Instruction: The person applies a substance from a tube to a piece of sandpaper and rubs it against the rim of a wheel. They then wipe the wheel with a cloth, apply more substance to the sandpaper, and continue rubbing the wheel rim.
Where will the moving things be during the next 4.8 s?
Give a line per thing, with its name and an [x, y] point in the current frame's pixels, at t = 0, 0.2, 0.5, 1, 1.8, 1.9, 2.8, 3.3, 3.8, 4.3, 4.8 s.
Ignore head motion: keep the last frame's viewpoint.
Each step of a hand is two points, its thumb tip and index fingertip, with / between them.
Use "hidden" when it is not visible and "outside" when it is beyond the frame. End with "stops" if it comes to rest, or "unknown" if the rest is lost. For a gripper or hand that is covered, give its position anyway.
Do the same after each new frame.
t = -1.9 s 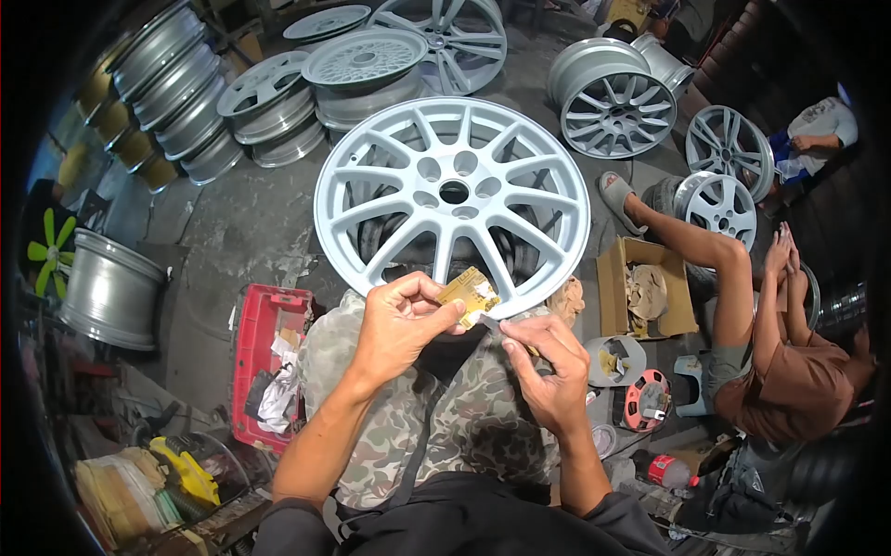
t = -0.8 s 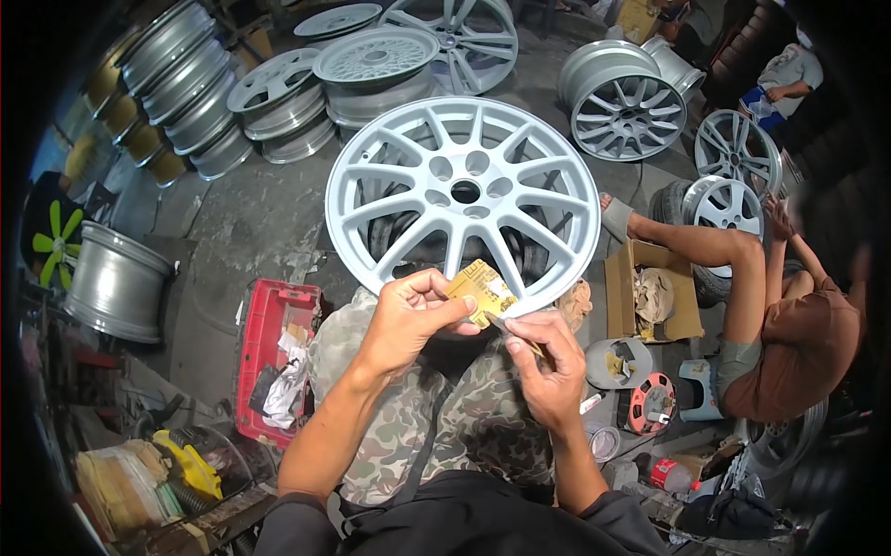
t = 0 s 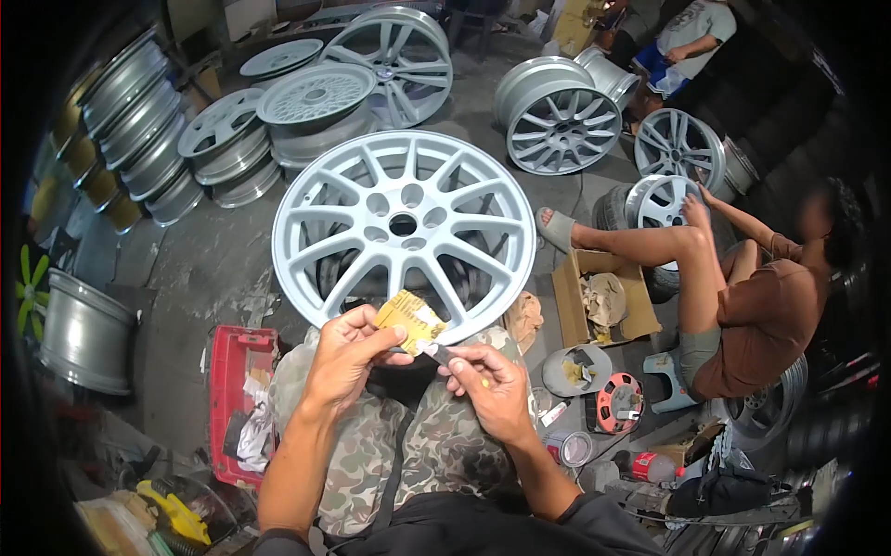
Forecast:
right hand: [457, 365]/[449, 351] [462, 365]/[457, 353] [465, 353]/[462, 338] [457, 363]/[452, 353] [451, 369]/[447, 356] [454, 368]/[450, 355] [458, 360]/[455, 346] [450, 365]/[451, 348] [456, 368]/[454, 355] stops

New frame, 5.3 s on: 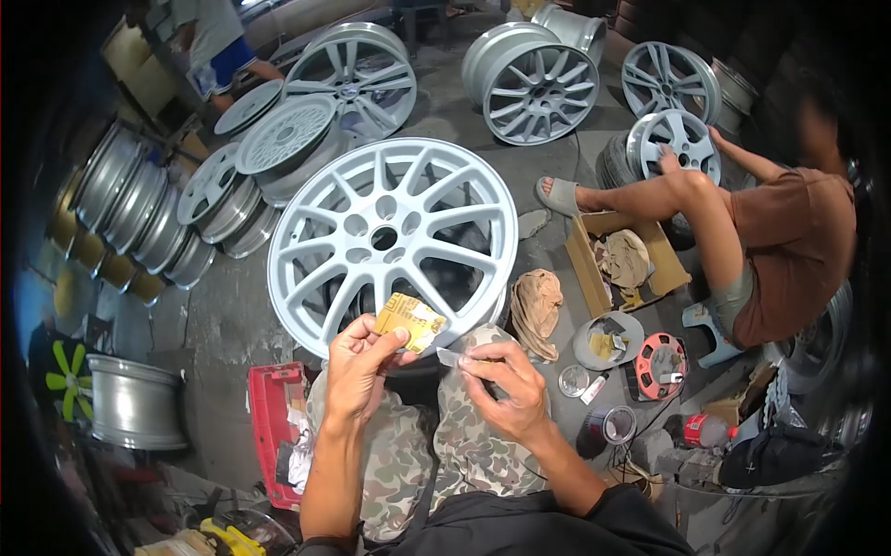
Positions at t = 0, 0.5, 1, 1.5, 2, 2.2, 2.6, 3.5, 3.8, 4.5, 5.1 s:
yellow sandpaper piece with putty: [411, 322] [432, 281] [426, 247] [449, 263] [451, 274] [454, 276] [452, 271] [448, 269] [451, 275] [451, 278] [439, 264]
small yellow-handled scraper blade: [458, 361] [546, 326] [530, 270] [506, 288] [488, 293] [498, 293] [490, 306] [489, 301] [486, 298] [486, 302] [529, 281]
left hand: [401, 330]/[391, 333] [420, 289]/[412, 292] [419, 252]/[409, 257] [439, 270]/[430, 275] [444, 284]/[432, 284] [446, 285]/[435, 285] [444, 281]/[436, 282] [440, 275]/[431, 280] [445, 284]/[434, 286] [445, 286]/[435, 287] [431, 272]/[422, 274]
right hand: [472, 373]/[468, 360] [539, 330]/[541, 325] [507, 268]/[514, 278] [515, 294]/[513, 281] [492, 309]/[487, 289] [496, 304]/[490, 287] [493, 311]/[487, 300] [503, 311]/[500, 294] [503, 308]/[495, 291] [499, 313]/[493, 296] [530, 294]/[527, 278]

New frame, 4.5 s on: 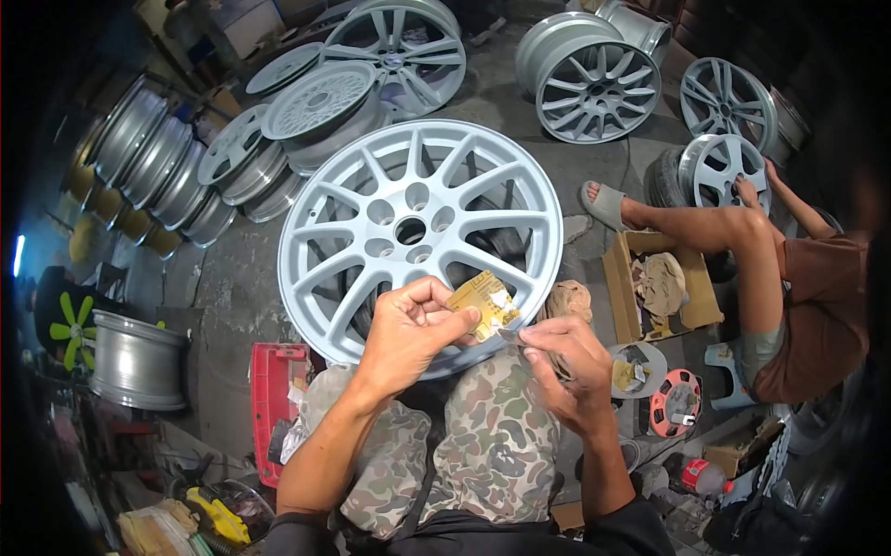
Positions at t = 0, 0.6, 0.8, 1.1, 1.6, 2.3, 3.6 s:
yellow sandpaper piece with putty: [482, 306] [470, 288] [470, 287] [470, 288] stops
small yellow-handled scraper blade: [518, 341] [566, 309] [557, 299] [556, 313] [565, 298] [561, 312] [570, 309]
left hand: [473, 315]/[462, 314] [459, 297]/[448, 297] [459, 294]/[446, 295] [461, 293]/[449, 295] [459, 296]/[445, 297] stops
right hand: [530, 353]/[528, 336] [564, 324]/[564, 306] [556, 312]/[557, 293] [555, 323]/[557, 304] [576, 312]/[573, 290] [566, 323]/[567, 303] [569, 318]/[572, 300]

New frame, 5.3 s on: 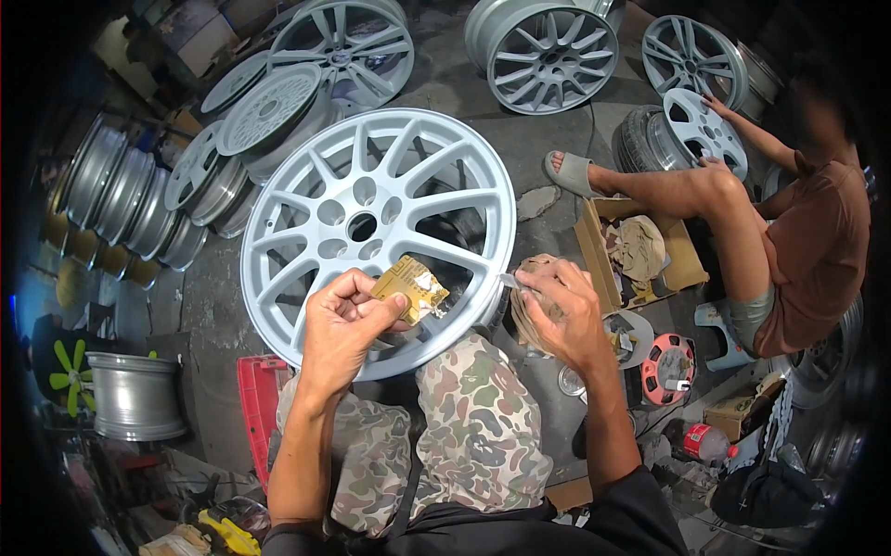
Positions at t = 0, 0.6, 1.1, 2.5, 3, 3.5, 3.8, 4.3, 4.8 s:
yellow sandpaper piece with putty: hidden [412, 290] [400, 291] [336, 289] [327, 282] [325, 289] [321, 291] [324, 305] [335, 292]
small yellow-handled scraper blade: [518, 284] [514, 291] [519, 295] [531, 280] [520, 266] [484, 291] [417, 314] [369, 322] [446, 367]
right hand: [533, 296]/[527, 276] [510, 303]/[511, 285] [522, 307]/[521, 287] [538, 286]/[537, 271] [528, 271]/[528, 254] [496, 297]/[496, 283] [440, 328]/[428, 311] [387, 332]/[380, 317] [457, 380]/[461, 362]

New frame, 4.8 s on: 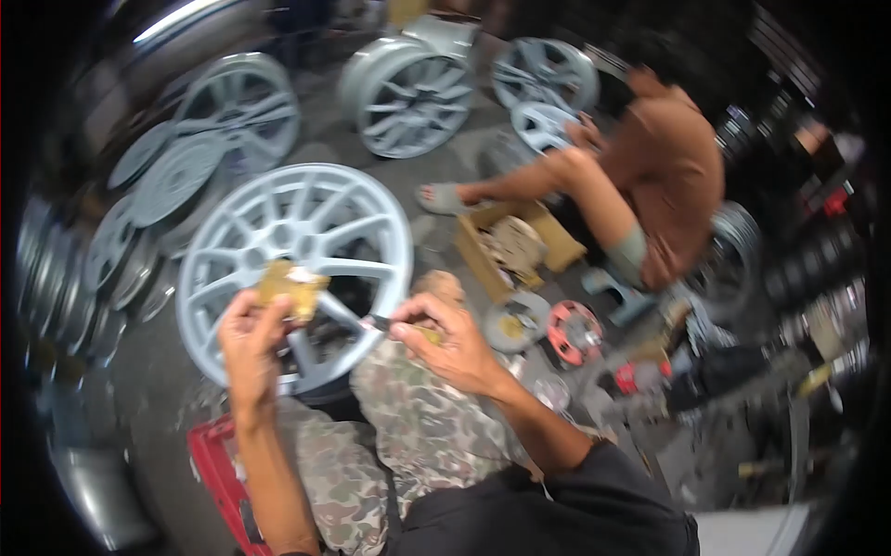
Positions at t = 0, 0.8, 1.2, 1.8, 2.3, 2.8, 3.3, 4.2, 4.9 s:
yellow sandpaper piece with putty: [292, 289] [272, 296] [274, 299] [350, 307] [464, 351] [489, 373] [488, 409] stops
small yellow-handled scraper blade: [386, 325] [675, 430] [677, 421] [580, 435] [540, 382] [539, 381] [501, 355] [461, 327] [483, 273]
left hand: [280, 297]/[278, 296] [263, 302]/[261, 301] [268, 305]/[263, 308] [342, 316]/[339, 317] [456, 355]/[447, 357] [480, 380]/[477, 376] [568, 422]/[588, 416] [540, 422]/[547, 408] [454, 295]/[444, 293]
right hand: [397, 331]/[395, 320] [689, 430]/[692, 430] [683, 421]/[688, 416] [575, 443]/[576, 441] [516, 384]/[510, 377] [517, 387]/[513, 387] [498, 406]/[500, 412] [452, 332]/[461, 326] [467, 277]/[465, 282]

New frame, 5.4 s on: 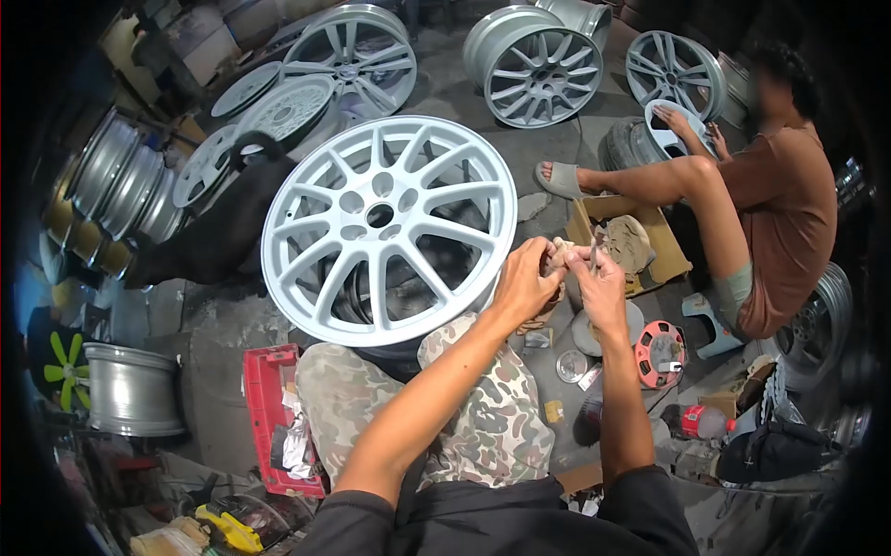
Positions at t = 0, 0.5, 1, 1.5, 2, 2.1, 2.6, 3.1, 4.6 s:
small yellow-handled scraper blade: [594, 253] [648, 228] [698, 166] [820, 115] [832, 137] [811, 180] [493, 429] [482, 426] [466, 408]
tan cloth rag: [560, 275] [576, 261] [589, 217] [601, 172] [606, 177] [590, 187] [528, 225] [575, 167] [572, 208]
left hand: [566, 269]/[548, 256] [551, 270]/[548, 266] [584, 286]/[573, 255] [526, 118]/[505, 109] [482, 101]/[463, 89] [467, 94]/[450, 90] [527, 95]/[565, 121] [545, 32]/[576, 48] [574, 125]/[592, 147]
right hand: [571, 253]/[568, 254] [618, 216]/[613, 215] [668, 135]/[663, 131] [797, 81]/[792, 78] [811, 99]/[803, 92] [834, 151]/[820, 134] [482, 415]/[487, 392] [480, 418]/[477, 394] [470, 409]/[465, 385]

